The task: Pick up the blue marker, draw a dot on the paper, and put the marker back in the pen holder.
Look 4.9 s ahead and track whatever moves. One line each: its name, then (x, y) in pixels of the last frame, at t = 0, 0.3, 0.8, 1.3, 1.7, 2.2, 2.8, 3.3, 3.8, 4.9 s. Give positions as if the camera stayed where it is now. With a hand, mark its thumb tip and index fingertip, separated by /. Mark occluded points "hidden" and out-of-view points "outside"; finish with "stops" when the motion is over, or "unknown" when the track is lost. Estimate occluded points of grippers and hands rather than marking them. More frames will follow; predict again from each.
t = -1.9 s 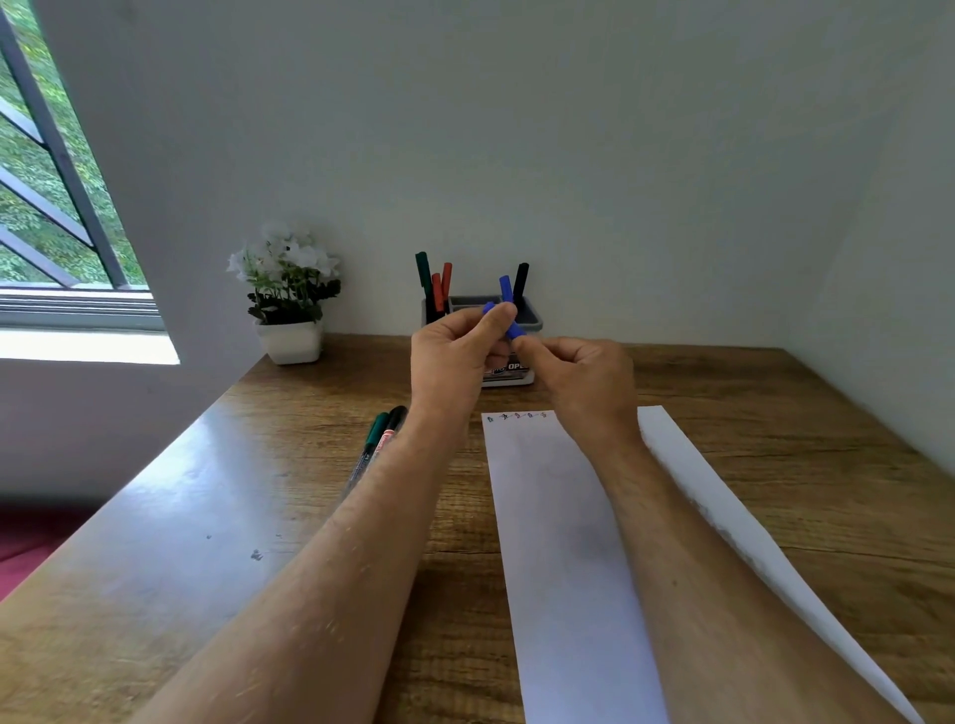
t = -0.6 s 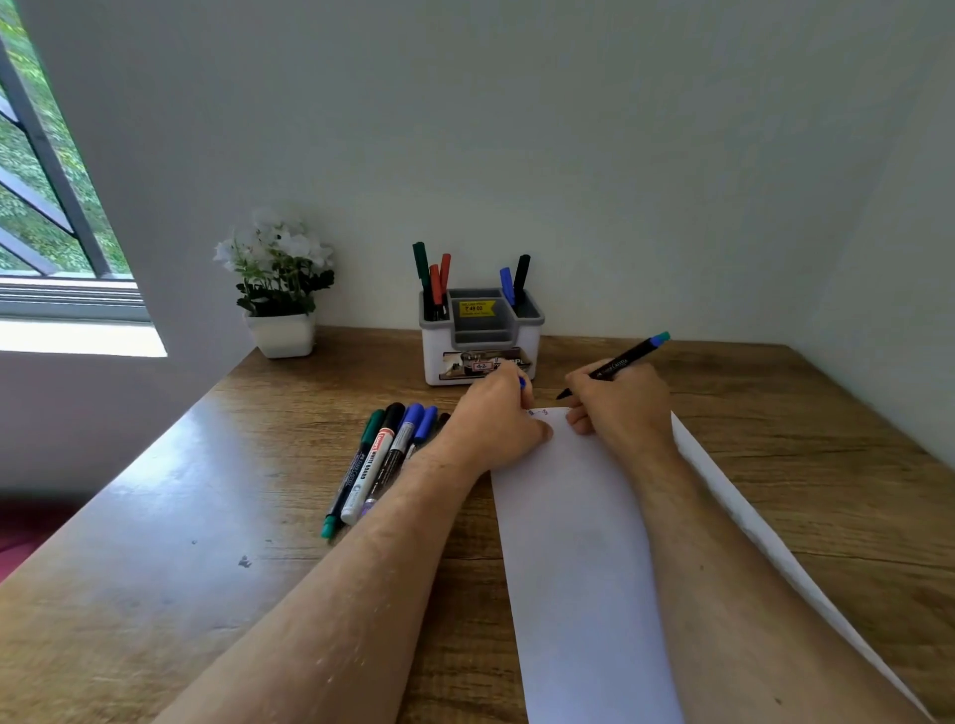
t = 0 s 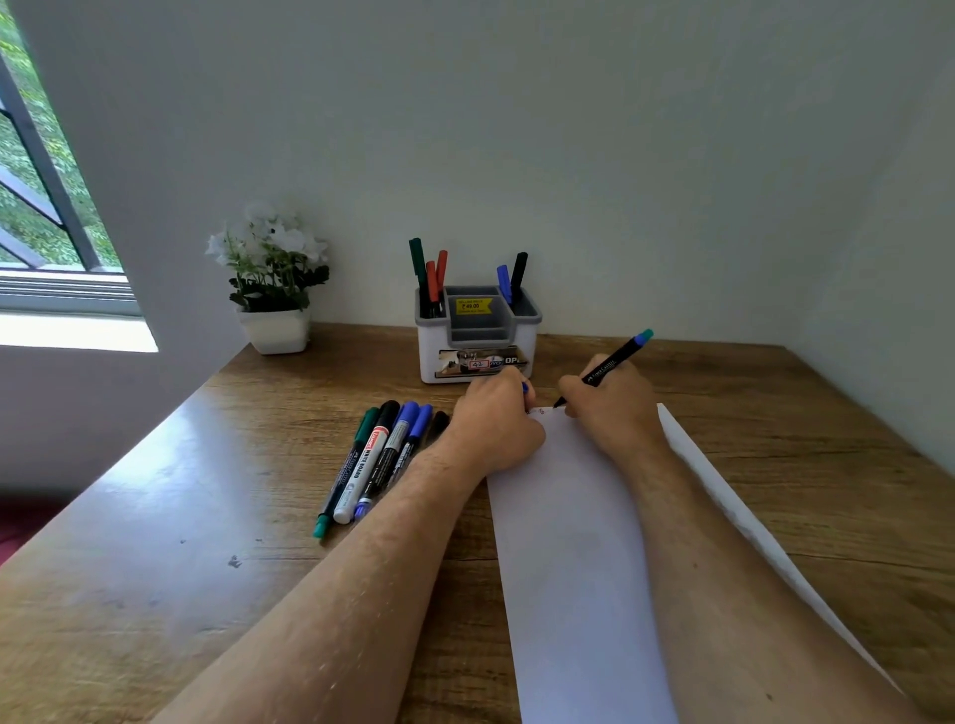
thin blue marker: (604, 369) (605, 369) (605, 370) (621, 360) (636, 345) (615, 344) (569, 339) (541, 341) (535, 341) (436, 260)
blue marker cap: (525, 388) (526, 388) (527, 389) (521, 369) (516, 351) (518, 355) (516, 335) (495, 328) (492, 323) (435, 237)
left hand: (528, 424)/(532, 401) (530, 424)/(533, 401) (531, 425)/(534, 402) (518, 348)/(527, 359) (532, 348)/(522, 331) (540, 360)/(528, 330) (513, 330)/(494, 315) (477, 320)/(469, 306) (481, 318)/(470, 300) (436, 255)/(431, 194)
right hand: (567, 383)/(572, 390) (566, 383)/(572, 389) (567, 384)/(573, 392) (577, 370)/(581, 379) (588, 332)/(581, 341) (566, 340)/(554, 348) (581, 327)/(564, 332) (553, 344)/(549, 341) (552, 333)/(544, 353) (601, 311)/(557, 344)

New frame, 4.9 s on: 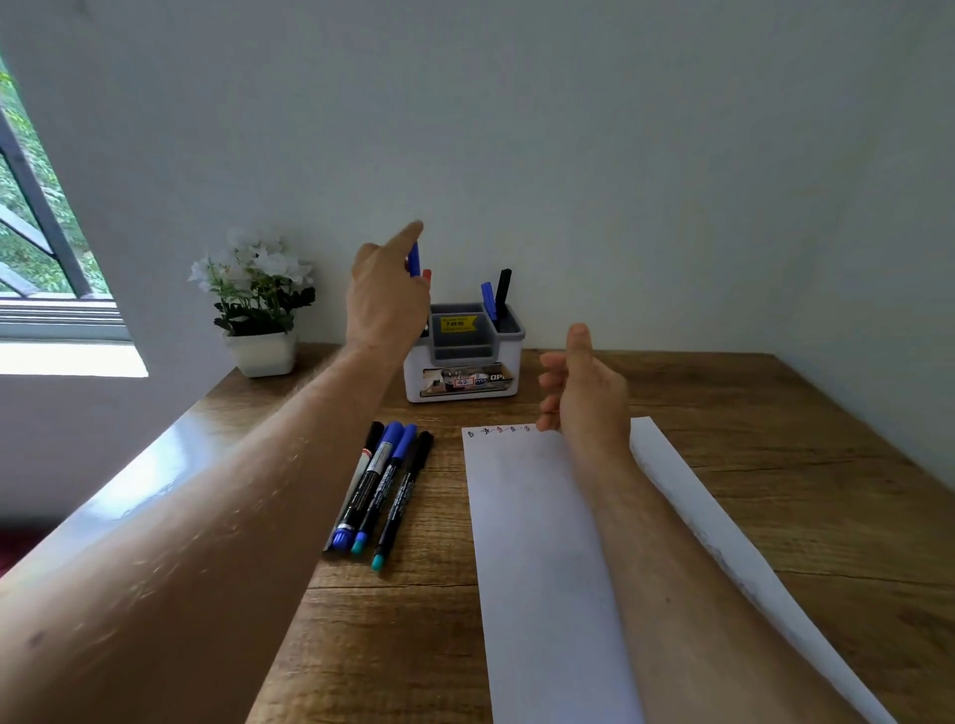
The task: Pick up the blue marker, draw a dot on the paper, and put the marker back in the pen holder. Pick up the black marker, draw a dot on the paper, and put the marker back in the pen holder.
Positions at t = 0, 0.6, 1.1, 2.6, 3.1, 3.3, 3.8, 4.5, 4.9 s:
thin blue marker: (415, 281) (412, 297) (410, 311) stops
blue marker cap: (413, 258) (411, 279) (409, 296) stops
thin black marker: (401, 500) (401, 500) hidden (515, 379) (504, 353) (525, 352) (586, 359) (621, 388) (603, 383)
black marker cap: (421, 451) (421, 451) hidden (486, 322) (482, 326) (488, 325) (475, 319) (494, 365) (491, 370)
left hand: (417, 275)/(410, 216) (441, 302)/(417, 298) (445, 436)/(415, 412) (493, 323)/(484, 301) (488, 314)/(481, 307) (476, 308)/(471, 303) (478, 333)/(474, 307) (497, 373)/(516, 367) (494, 376)/(512, 371)
right hand: (580, 327)/(539, 360) (577, 326)/(539, 362) (579, 324)/(536, 366) (503, 355)/(484, 371) (502, 341)/(500, 374) (521, 345)/(519, 381) (589, 347)/(576, 311) (577, 395)/(573, 394) (566, 396)/(569, 408)

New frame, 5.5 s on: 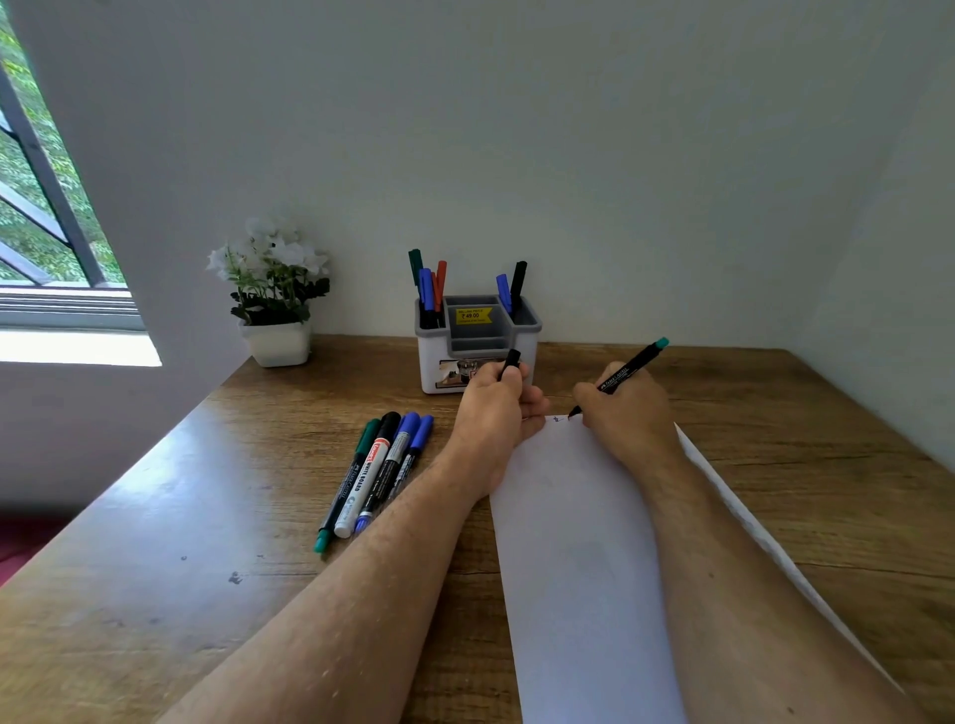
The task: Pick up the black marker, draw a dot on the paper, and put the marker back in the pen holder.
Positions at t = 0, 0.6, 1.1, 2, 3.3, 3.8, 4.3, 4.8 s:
thin black marker: (619, 376) (621, 379) (651, 364) (592, 362) (521, 362) (519, 241) (517, 271) (515, 297)
black marker cap: (509, 363) (511, 365) (533, 367) (529, 366) (485, 323) (522, 203) (517, 247) (513, 284)
left hand: (513, 371)/(527, 366) (515, 373)/(530, 368) (535, 377)/(545, 360) (527, 363)/(519, 353) (510, 345)/(472, 292) (524, 237)/(525, 165) (534, 297)/(518, 275) (506, 327)/(473, 314)
right hand: (582, 389)/(590, 400) (581, 391)/(594, 402) (596, 356)/(595, 365) (580, 349)/(561, 353) (541, 363)/(525, 373) (579, 344)/(559, 362) (583, 338)/(559, 362) (584, 332)/(559, 359)

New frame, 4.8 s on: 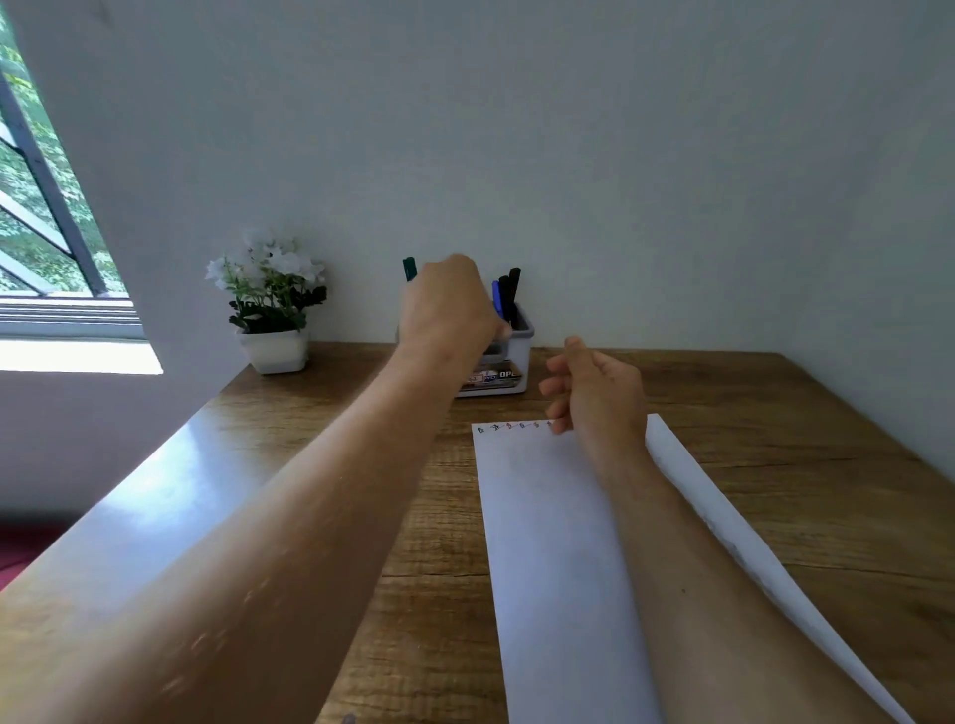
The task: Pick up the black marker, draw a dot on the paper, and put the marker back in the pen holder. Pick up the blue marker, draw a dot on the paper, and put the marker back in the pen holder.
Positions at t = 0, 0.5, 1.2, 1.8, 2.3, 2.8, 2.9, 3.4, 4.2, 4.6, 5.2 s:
thin blue marker: hidden hidden (464, 480) (524, 399) (531, 383) (527, 372) (523, 366) (593, 359) (631, 389) stops
blue marker cap: hidden hidden hidden (504, 342) (506, 333) (498, 332) (494, 329) (472, 325) (516, 381) stops
left hand: (498, 334)/(465, 320) (429, 417)/(417, 403) (487, 389)/(460, 394) (493, 324)/(506, 339) (502, 319)/(510, 327) (498, 313)/(505, 326) (495, 315)/(502, 326) (467, 338)/(480, 316) (512, 389)/(536, 374) (507, 389)/(528, 375) (507, 392)/(528, 379)
right hand: (574, 337)/(550, 365) (573, 336)/(549, 369) (537, 362)/(520, 380) (513, 359)/(481, 387) (523, 347)/(495, 367) (517, 336)/(506, 380) (517, 339)/(511, 384) (595, 336)/(575, 312) (598, 391)/(594, 390) (593, 393)/(597, 404) (595, 394)/(600, 407)

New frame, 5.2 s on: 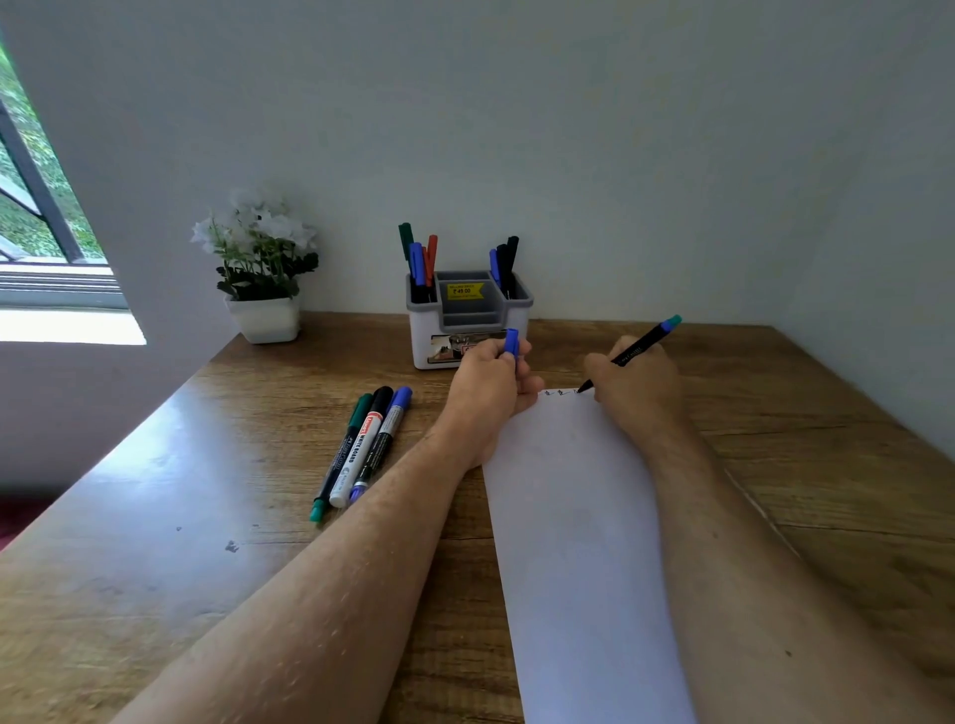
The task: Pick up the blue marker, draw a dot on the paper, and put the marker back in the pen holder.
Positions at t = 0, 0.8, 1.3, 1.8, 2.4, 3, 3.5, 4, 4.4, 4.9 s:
thin blue marker: (630, 354) (647, 343) (621, 334) (593, 330) (534, 334) (526, 329) (466, 288) (499, 215) (515, 257) (503, 270)
blue marker cap: (510, 348) (523, 344) (517, 344) (536, 341) (488, 323) (480, 313) (447, 253) (493, 175) (514, 241) (500, 258)
left hand: (507, 360)/(528, 347) (516, 358)/(525, 336) (503, 350)/(515, 327) (516, 341)/(515, 325) (469, 309)/(466, 310) (496, 316)/(464, 293) (468, 283)/(430, 203) (505, 211)/(492, 138) (522, 270)/(513, 211) (484, 304)/(477, 296)
right hand: (594, 362)/(599, 375) (602, 338)/(601, 347) (577, 323)/(562, 330) (554, 330)/(569, 325) (556, 333)/(550, 330) (542, 322)/(533, 337) (579, 315)/(559, 338) (577, 308)/(553, 338) (573, 309)/(551, 342) (569, 304)/(547, 341)

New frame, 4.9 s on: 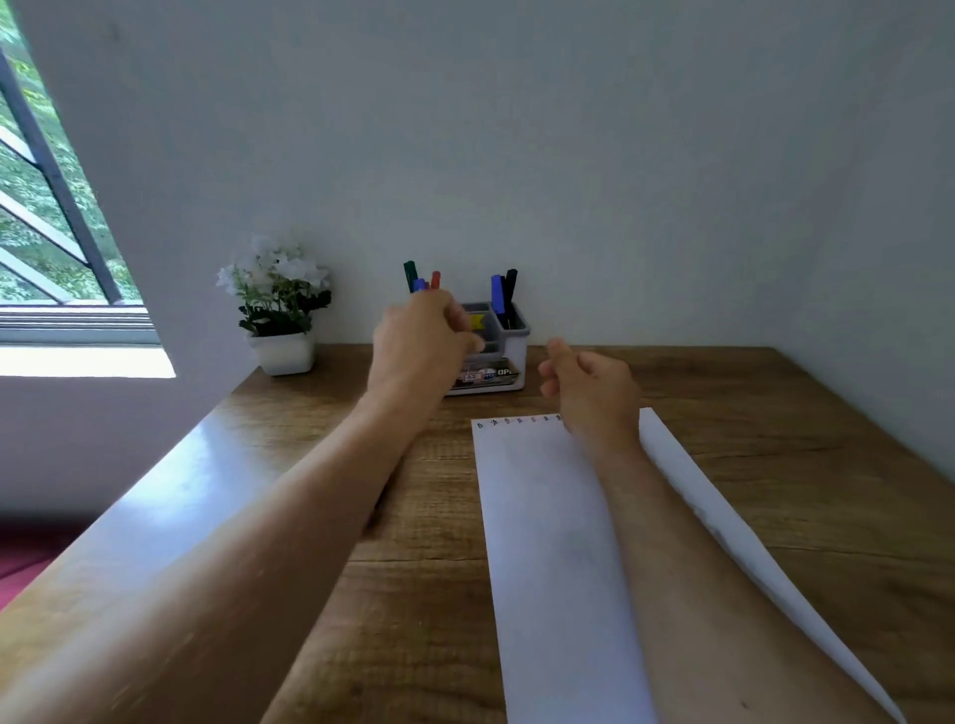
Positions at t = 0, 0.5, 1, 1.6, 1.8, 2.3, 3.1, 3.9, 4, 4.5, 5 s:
thick blue marker: (370, 469) (370, 469) (422, 506) (463, 453) (501, 396) (515, 384) (490, 397) (581, 363) (584, 365) (584, 382) (585, 392)
wide blue marker cap: hidden hidden hidden (481, 373) (504, 321) (505, 321) (489, 333) (526, 383) (525, 387) (532, 377) (528, 384)
left hand: (480, 338)/(472, 330) (442, 424)/(442, 423) (476, 417)/(437, 403) (493, 376)/(471, 387) (509, 316)/(514, 335) (496, 326)/(522, 322) (489, 321)/(501, 328) (510, 372)/(522, 374) stops
right hand: (559, 336)/(541, 370) (553, 340)/(535, 374) (551, 336)/(535, 369) (540, 344)/(525, 370) (513, 354)/(493, 374) (518, 341)/(497, 368) (511, 340)/(512, 383) (583, 358)/(582, 333) (578, 357)/(576, 341) (588, 378)/(583, 389) (587, 391)/(591, 403)

